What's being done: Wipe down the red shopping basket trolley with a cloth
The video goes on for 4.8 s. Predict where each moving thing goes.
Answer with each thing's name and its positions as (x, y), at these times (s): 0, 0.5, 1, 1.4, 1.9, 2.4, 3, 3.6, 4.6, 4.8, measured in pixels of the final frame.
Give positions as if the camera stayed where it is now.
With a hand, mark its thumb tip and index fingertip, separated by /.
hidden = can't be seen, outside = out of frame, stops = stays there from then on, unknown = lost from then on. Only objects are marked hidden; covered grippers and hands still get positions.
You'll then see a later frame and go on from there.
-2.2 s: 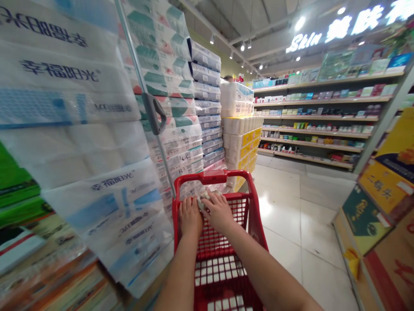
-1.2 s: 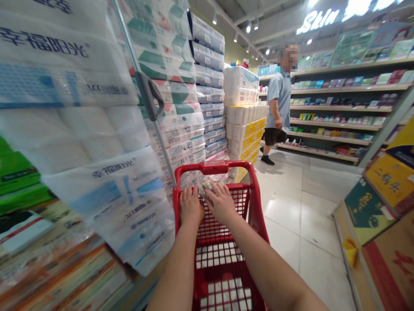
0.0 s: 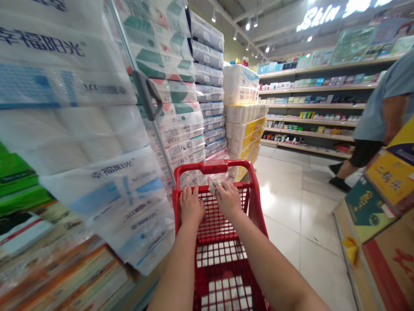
small crumpled whitish cloth: (215, 186) (223, 184) (229, 183) (236, 180) (227, 182) (222, 184) (216, 185) (210, 185) (208, 185) (212, 184)
right hand: (221, 191)/(218, 190) (226, 190)/(222, 186) (233, 186)/(230, 183) (238, 186)/(233, 180) (228, 189)/(223, 185) (223, 192)/(219, 186) (219, 193)/(213, 188) (213, 203)/(205, 188) (212, 205)/(205, 187) (213, 202)/(206, 187)

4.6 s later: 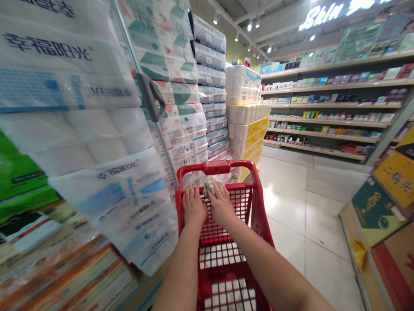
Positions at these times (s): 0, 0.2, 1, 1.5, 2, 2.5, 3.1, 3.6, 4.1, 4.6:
small crumpled whitish cloth: (211, 186) (215, 185) (217, 186) (210, 188) (217, 185) (207, 188) (210, 190) (225, 183) (217, 186) (207, 186)
right hand: (214, 206)/(208, 188) (216, 202)/(209, 187) (222, 193)/(215, 190) (221, 197)/(210, 185) (222, 192)/(214, 186) (217, 198)/(206, 193) (216, 196)/(209, 189) (232, 185)/(230, 181) (218, 192)/(220, 176) (217, 197)/(205, 188)

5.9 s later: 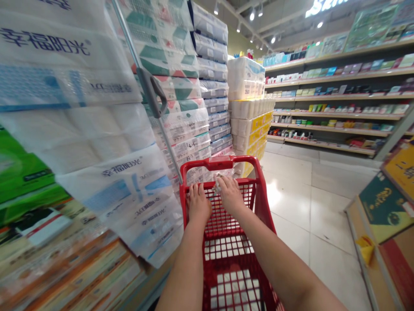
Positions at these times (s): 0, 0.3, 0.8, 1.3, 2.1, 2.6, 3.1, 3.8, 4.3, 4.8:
small crumpled whitish cloth: (219, 183) (219, 183) (218, 184) (221, 184) (219, 183) (215, 189) (221, 184) (228, 185) (240, 179) (231, 184)
right hand: (223, 192)/(217, 179) (227, 192)/(217, 179) (224, 190)/(217, 180) (224, 190)/(217, 180) (224, 190)/(216, 181) (221, 193)/(213, 183) (225, 190)/(218, 180) (233, 186)/(228, 180) (242, 182)/(240, 174) (234, 185)/(232, 176)

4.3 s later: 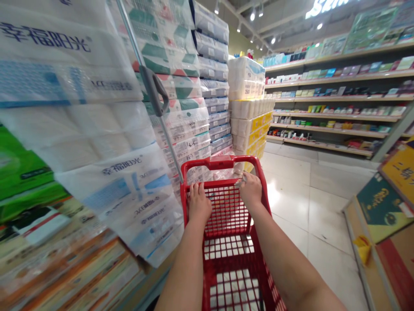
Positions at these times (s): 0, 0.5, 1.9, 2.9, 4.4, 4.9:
small crumpled whitish cloth: (240, 179) (231, 183) (218, 184) (212, 186) (201, 185) (195, 184)
left hand: (205, 199)/(203, 184) (205, 198)/(203, 184) (204, 198)/(203, 183) (209, 197)/(208, 179) (221, 195)/(214, 181) (205, 199)/(206, 183)
right hand: (242, 181)/(240, 174) (234, 184)/(232, 176) (226, 194)/(215, 180) (219, 193)/(214, 179) (224, 190)/(222, 180) (225, 191)/(221, 182)

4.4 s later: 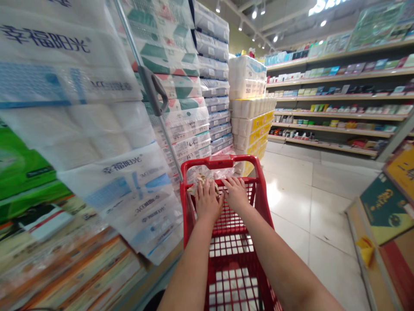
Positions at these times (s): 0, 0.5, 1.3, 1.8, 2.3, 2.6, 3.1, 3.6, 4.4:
small crumpled whitish cloth: (201, 184) (195, 183) (197, 184) (191, 182) (203, 184) (200, 183) (201, 181) (200, 183) (205, 181)
left hand: (220, 194)/(214, 180) (205, 198)/(205, 182) (208, 197)/(205, 182) (208, 194)/(204, 180) (212, 194)/(212, 179) (209, 194)/(209, 181) (209, 194)/(213, 180) (208, 195)/(209, 179) (209, 194)/(215, 180)

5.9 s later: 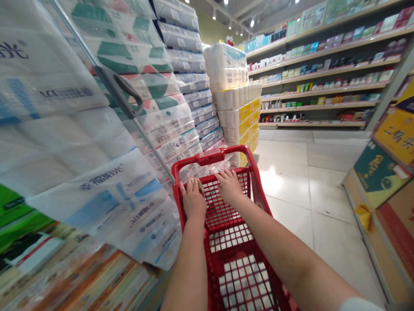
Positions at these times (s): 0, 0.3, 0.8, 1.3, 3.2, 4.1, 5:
small crumpled whitish cloth: (192, 183) (192, 183) (210, 185) (204, 184) hidden (211, 182) (211, 178)
right hand: (220, 185)/(215, 174) (220, 185)/(215, 174) (220, 185)/(215, 174) (220, 185)/(215, 175) (220, 184)/(214, 175) (220, 184)/(215, 175) (213, 180)/(210, 172)

